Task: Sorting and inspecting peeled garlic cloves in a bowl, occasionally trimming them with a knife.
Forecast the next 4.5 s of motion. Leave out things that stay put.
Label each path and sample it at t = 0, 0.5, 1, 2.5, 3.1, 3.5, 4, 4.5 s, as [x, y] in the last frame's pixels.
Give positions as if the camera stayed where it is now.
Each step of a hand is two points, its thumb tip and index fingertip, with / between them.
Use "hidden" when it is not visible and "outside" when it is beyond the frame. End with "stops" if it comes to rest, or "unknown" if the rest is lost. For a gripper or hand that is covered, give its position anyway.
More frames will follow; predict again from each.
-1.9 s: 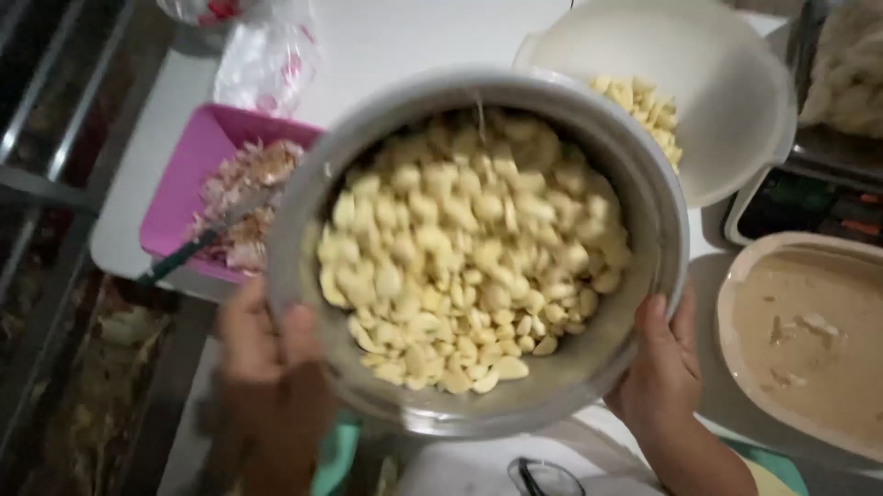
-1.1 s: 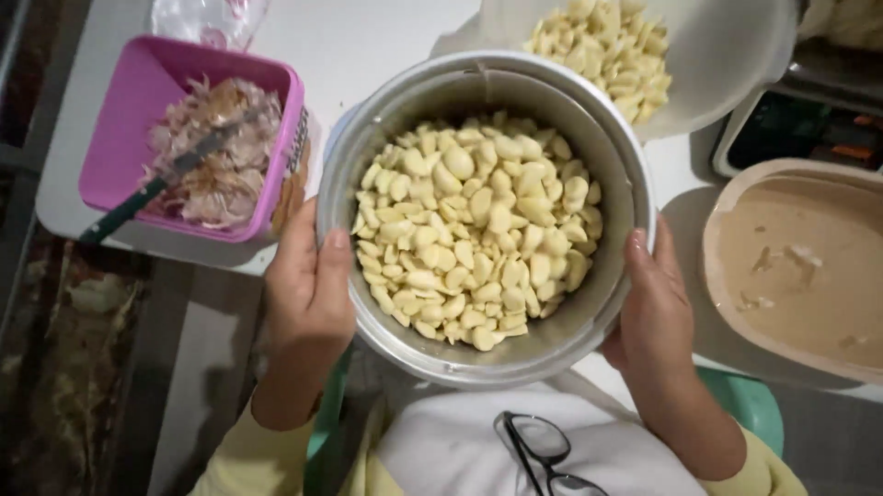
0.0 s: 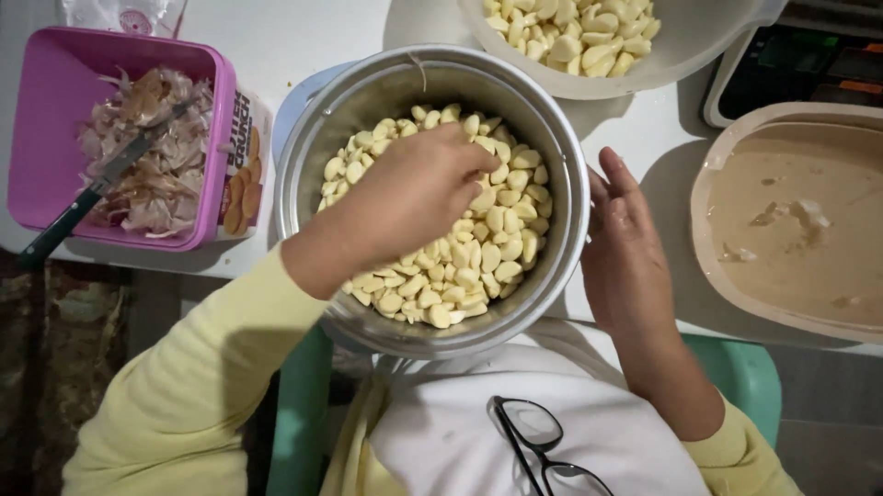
small bunch of peeled garlic cloves: hidden [483, 202] [498, 201] hidden [460, 176] [457, 170] [454, 162] [377, 166]
left hand: [475, 193]/[485, 183] [478, 223]/[497, 196] [491, 204]/[519, 179] [510, 224]/[548, 224] [457, 158]/[482, 162] [501, 247]/[495, 256] [466, 169]/[463, 162] [402, 159]/[420, 150]
right hand: [622, 208]/[611, 156] [627, 213]/[603, 169] [632, 211]/[606, 172] [634, 208]/[604, 181] [639, 214]/[606, 180] [644, 216]/[613, 182] [498, 269]/[503, 255] [476, 250]/[463, 229]

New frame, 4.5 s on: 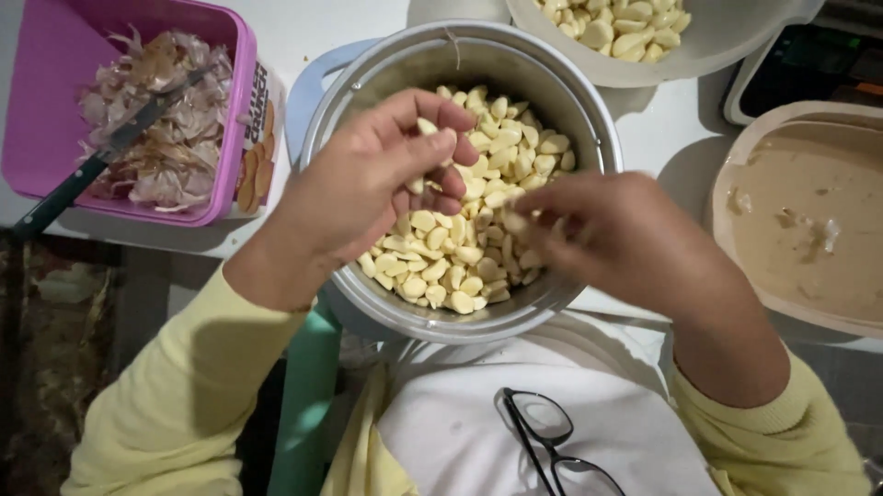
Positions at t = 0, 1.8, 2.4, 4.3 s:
left hand: [448, 142]/[467, 133] [408, 138]/[454, 125] [454, 118]/[451, 119] [414, 139]/[431, 137]

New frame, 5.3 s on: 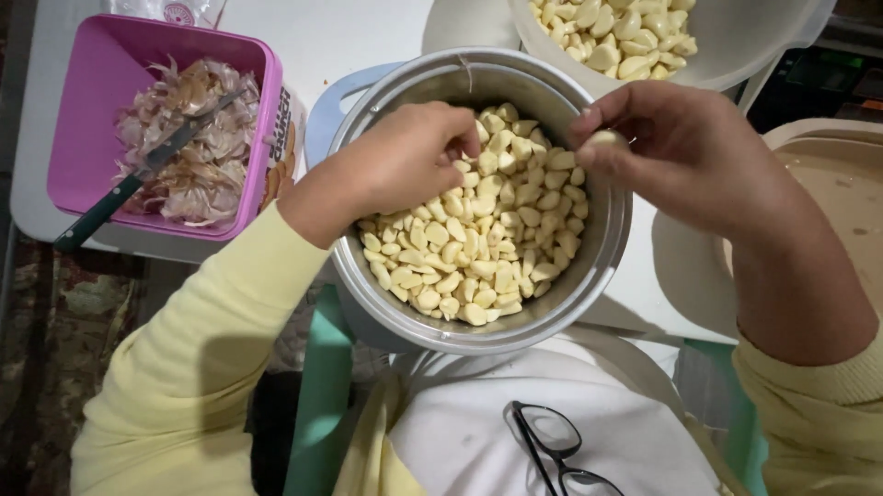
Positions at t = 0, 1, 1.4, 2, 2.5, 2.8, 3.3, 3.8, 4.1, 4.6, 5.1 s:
small bunch of peeled garlic cloves: [604, 145] [556, 183] [609, 143] [552, 159] hidden hidden hidden hidden hidden hidden hidden
large peeled garlic clove: hidden hidden hidden hidden hidden hidden [508, 168] [535, 164] [658, 43] hidden hidden
left hand: [454, 171]/[473, 163] [440, 145]/[474, 140] [454, 140]/[481, 133] [536, 141]/[556, 114] [468, 135]/[495, 125] [494, 157]/[509, 126] [501, 182]/[525, 149] [519, 136]/[522, 149] [495, 104]/[507, 116] [554, 156]/[541, 161] [469, 259]/[486, 241]
right hand: [580, 157]/[575, 137] [554, 178]/[525, 170] [628, 113]/[605, 120] [562, 142]/[537, 130] outside [661, 47]/[675, 3] [561, 171]/[547, 137] [562, 172]/[532, 147] [675, 59]/[674, 77] [686, 64]/[710, 29] [668, 124]/[676, 96]

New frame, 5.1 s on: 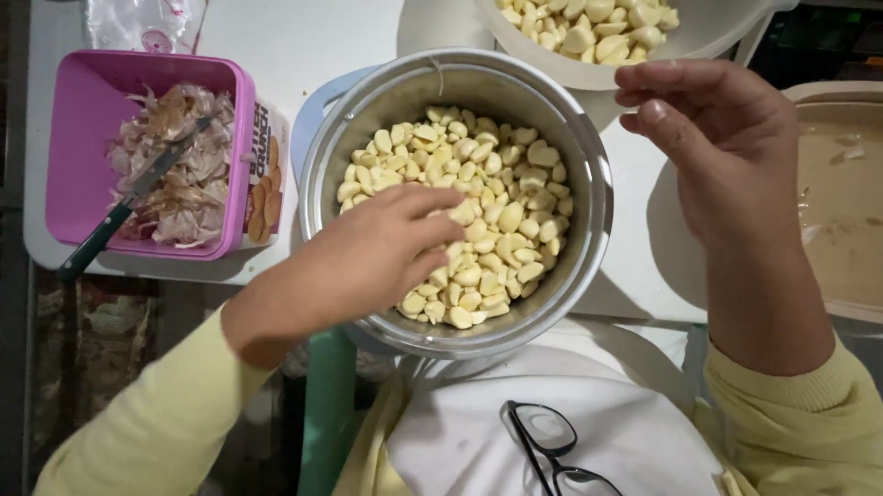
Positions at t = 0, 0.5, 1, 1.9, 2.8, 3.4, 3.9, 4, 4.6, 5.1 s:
peeled garlic clove: hidden hidden hidden hidden [492, 166] outside hidden hidden hidden hidden
left hand: [451, 260]/[470, 240] [491, 172]/[516, 166] [508, 188]/[516, 191] [478, 138]/[499, 146] [473, 166]/[518, 161] outside [485, 60]/[495, 57] [416, 107]/[455, 110] [386, 233]/[405, 218] [400, 223]/[405, 206]
right hand: [640, 106]/[647, 76] [687, 97]/[696, 65] [675, 126]/[674, 96] [663, 143]/[661, 115] [638, 156]/[632, 127] [674, 173]/[669, 144] [533, 204]/[519, 180] [486, 234]/[452, 215] [502, 238]/[485, 228] [498, 219]/[480, 205]

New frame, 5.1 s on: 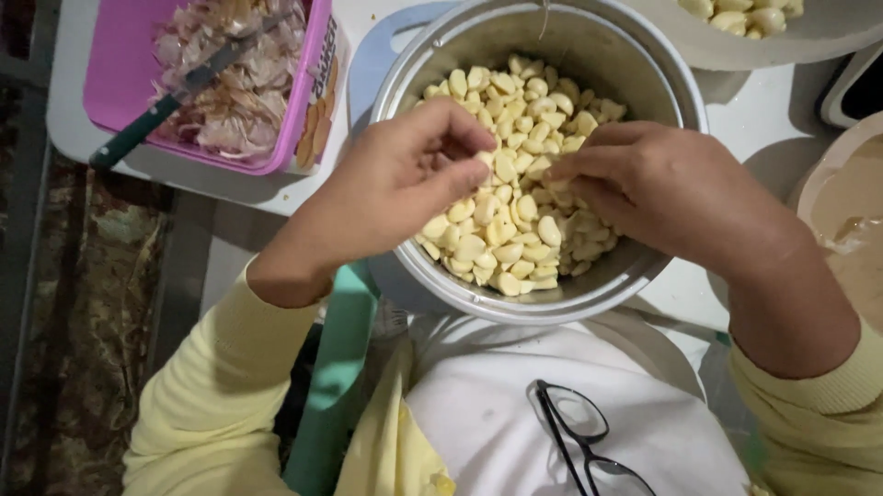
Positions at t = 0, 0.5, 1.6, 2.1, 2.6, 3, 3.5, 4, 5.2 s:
green-handled knife: [181, 94] [181, 94] [181, 94] [181, 94] [181, 94] [181, 94] [181, 94] [181, 94] [197, 77]
small bunch of peeled garlic cloves: [483, 164] [480, 165] [472, 245] [467, 183] [504, 167] [594, 123] [636, 159] [619, 143] [524, 116]
small peeled garlic clove: hidden hidden [572, 184] [584, 155] [600, 161] [632, 126] hidden hidden hidden
left hand: [483, 171]/[490, 154] [482, 145]/[476, 155] [472, 264]/[470, 231] [485, 197]/[504, 175] [512, 176]/[549, 155] [598, 126]/[635, 88] [628, 156]/[682, 120] [568, 144]/[616, 112] [196, 104]/[187, 69]
right hand: [571, 190]/[552, 172] [584, 184]/[556, 167] [583, 203]/[562, 170] [615, 161]/[573, 135] [614, 170]/[574, 144] [652, 133]/[601, 86] [660, 122]/[616, 120] [688, 98]/[605, 70] [537, 100]/[516, 68]

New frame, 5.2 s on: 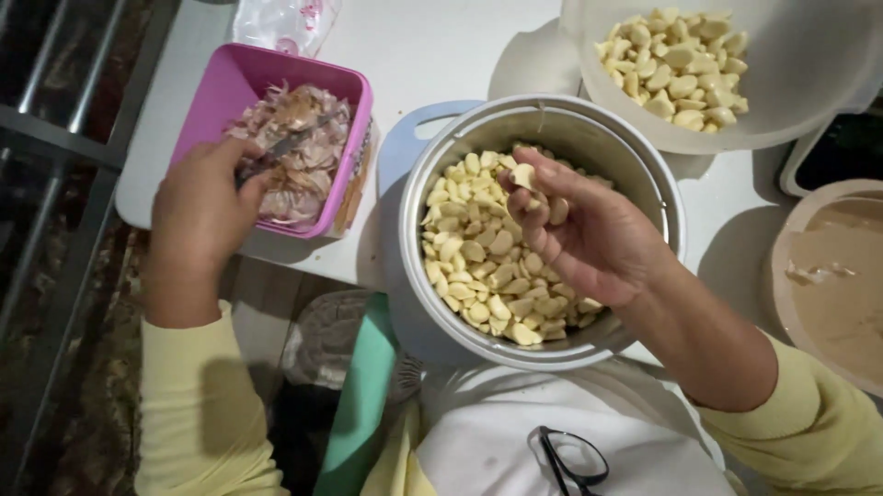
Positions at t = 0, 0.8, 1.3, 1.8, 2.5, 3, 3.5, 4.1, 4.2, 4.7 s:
green-handled knife: [265, 160] [276, 155] [285, 160] [275, 129] [255, 145] [268, 137] [267, 169] stops
small bunch of peeled garlic cloves: [531, 190] [356, 152] [355, 153] [346, 153] [518, 79] hidden hidden hidden hidden hidden
left hand: [259, 180]/[254, 154] [308, 176]/[301, 121] [310, 182]/[307, 134] [293, 161]/[295, 125] [256, 156]/[238, 143] [279, 159]/[273, 153] [439, 155]/[462, 129] [446, 151]/[464, 130] stops
right hand: [541, 178]/[523, 155] [328, 132]/[335, 140] [334, 140]/[331, 136] [332, 151]/[321, 131] [512, 70]/[512, 107] [561, 108]/[577, 79] [466, 290]/[445, 273] [452, 251]/[436, 238] [465, 261]/[454, 251] [535, 232]/[508, 221]

